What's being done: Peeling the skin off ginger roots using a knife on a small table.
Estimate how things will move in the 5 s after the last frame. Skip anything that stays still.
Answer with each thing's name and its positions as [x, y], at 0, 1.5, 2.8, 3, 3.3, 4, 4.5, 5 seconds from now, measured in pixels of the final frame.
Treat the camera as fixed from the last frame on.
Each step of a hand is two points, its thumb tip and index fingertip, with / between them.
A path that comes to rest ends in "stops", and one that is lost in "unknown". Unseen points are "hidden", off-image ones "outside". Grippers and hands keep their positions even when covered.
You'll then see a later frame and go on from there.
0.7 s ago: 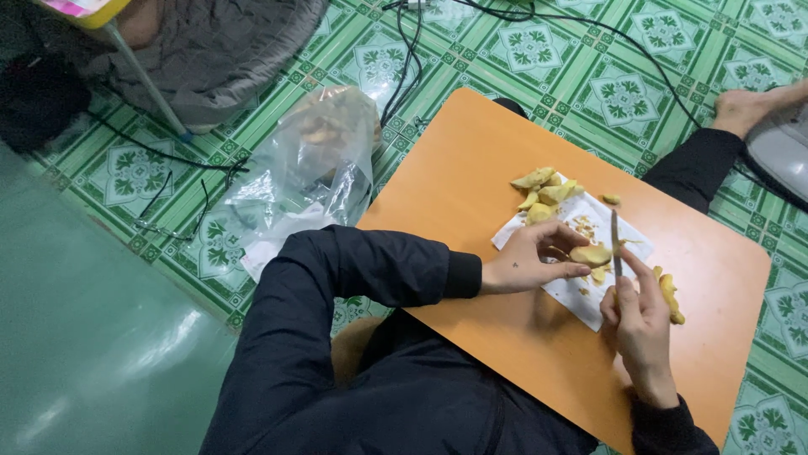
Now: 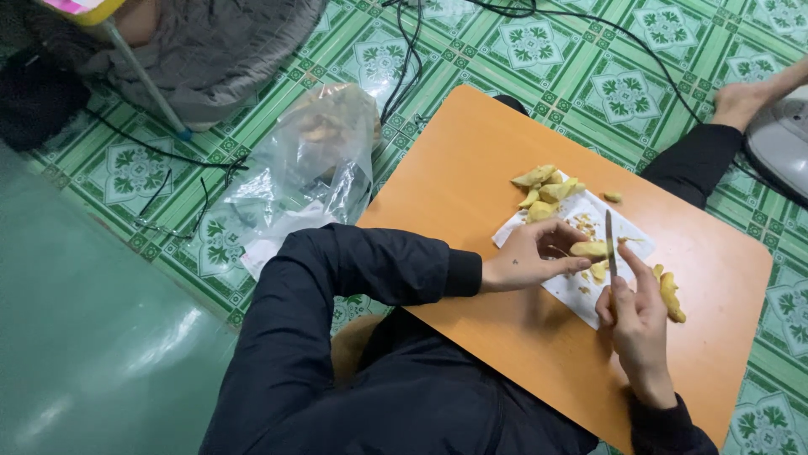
partly peeled ginger piece: [590, 250] [588, 251] [571, 246] [576, 245] [572, 249] [576, 250] [567, 244] [573, 250]
left hand: [580, 266]/[582, 244] [590, 271]/[583, 242] [559, 235]/[572, 232] [578, 248]/[582, 235] [568, 237]/[577, 236] [569, 235]/[581, 237] [557, 229]/[568, 234] [568, 238]/[577, 242]
right hand: [619, 282]/[620, 247] [600, 286]/[615, 241] [611, 283]/[644, 243] [614, 283]/[645, 244] [610, 281]/[646, 237] [618, 281]/[653, 241] [613, 282]/[646, 242] [610, 282]/[636, 239]

